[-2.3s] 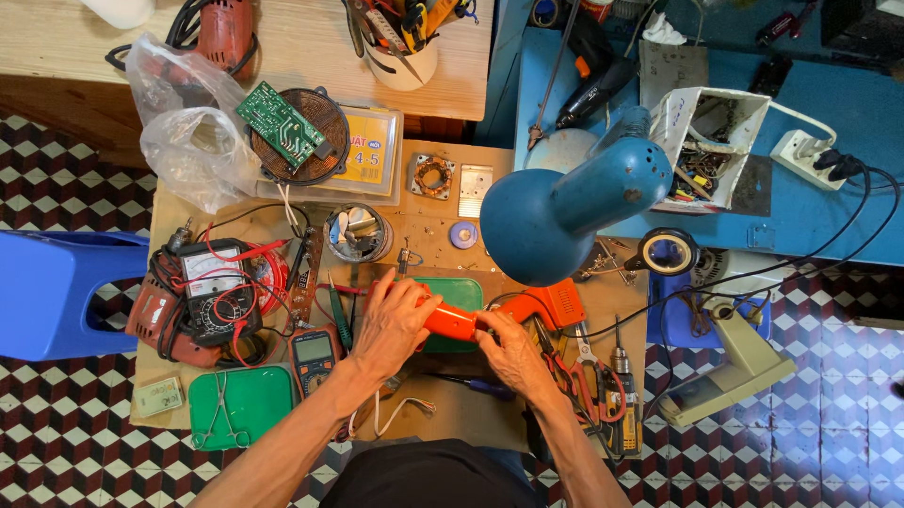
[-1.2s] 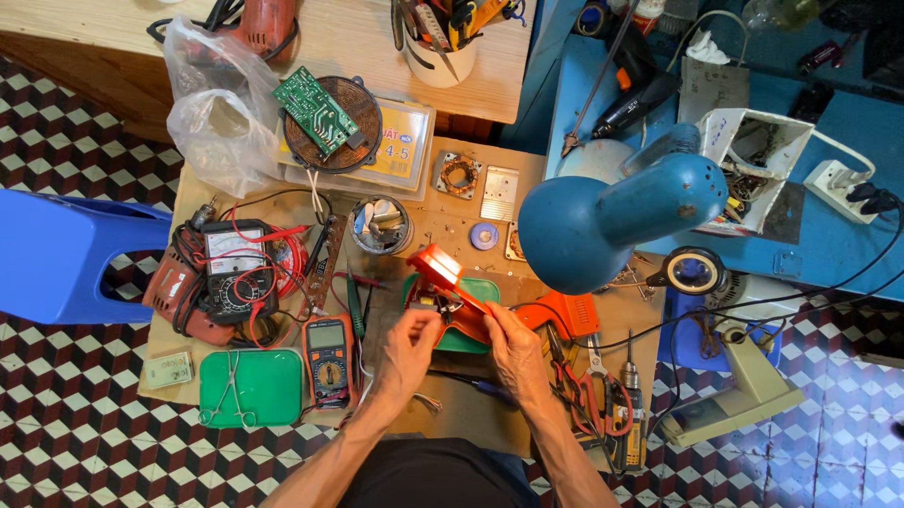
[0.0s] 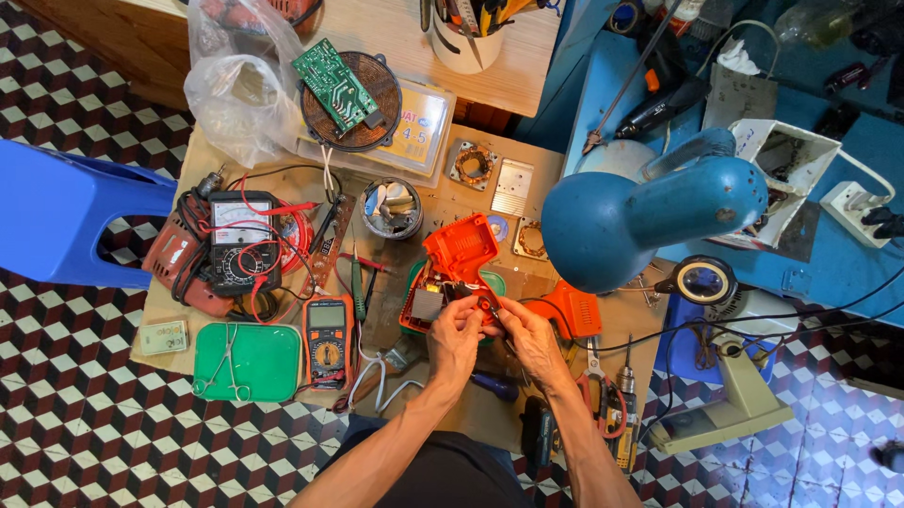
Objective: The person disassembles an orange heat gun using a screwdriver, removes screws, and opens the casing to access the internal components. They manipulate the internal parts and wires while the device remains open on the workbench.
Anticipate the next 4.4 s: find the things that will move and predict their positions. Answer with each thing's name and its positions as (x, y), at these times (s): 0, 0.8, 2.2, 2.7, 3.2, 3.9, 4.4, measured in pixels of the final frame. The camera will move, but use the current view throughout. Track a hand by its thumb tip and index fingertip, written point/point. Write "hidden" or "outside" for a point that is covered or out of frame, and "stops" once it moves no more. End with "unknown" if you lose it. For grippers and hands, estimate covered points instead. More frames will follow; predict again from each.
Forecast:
left hand: (479, 313)/(479, 300) (484, 316)/(479, 303) (473, 323)/(468, 317) (479, 322)/(481, 316) stops
right hand: (503, 313)/(492, 301) (502, 314)/(491, 303) (503, 318)/(489, 307) (508, 340)/(501, 311) (499, 335)/(504, 329) (499, 327)/(499, 329) (488, 314)/(490, 300)

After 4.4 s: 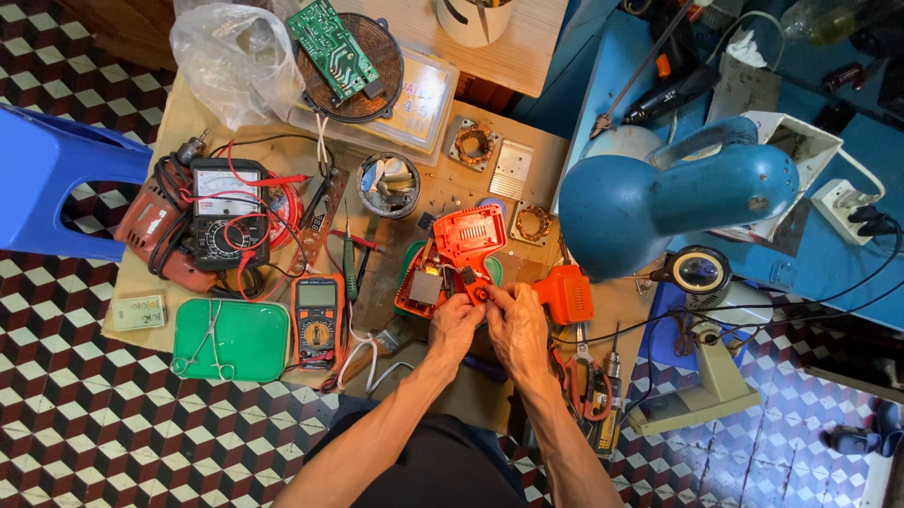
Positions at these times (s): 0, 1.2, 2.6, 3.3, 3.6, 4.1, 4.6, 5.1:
right hand: (489, 301)/(491, 287) (483, 301)/(488, 289) (484, 305)/(489, 296) (481, 303)/(496, 301) (486, 301)/(493, 301) (482, 303)/(495, 302) (510, 318)/(512, 314) (499, 318)/(501, 322)

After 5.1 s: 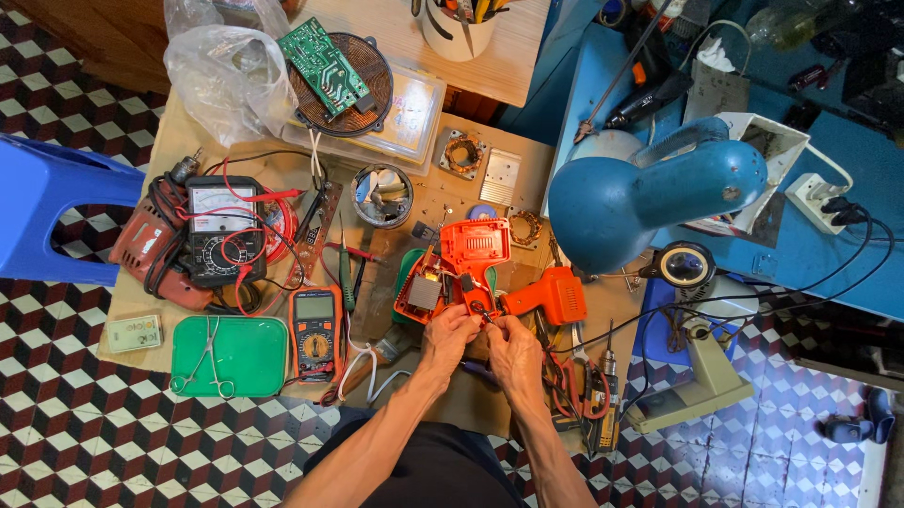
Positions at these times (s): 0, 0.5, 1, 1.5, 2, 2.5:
right hand: (491, 326)/(493, 330) (490, 327)/(485, 331) (487, 323)/(492, 307) (492, 314)/(491, 307) (510, 305)/(499, 303) (494, 315)/(486, 308)

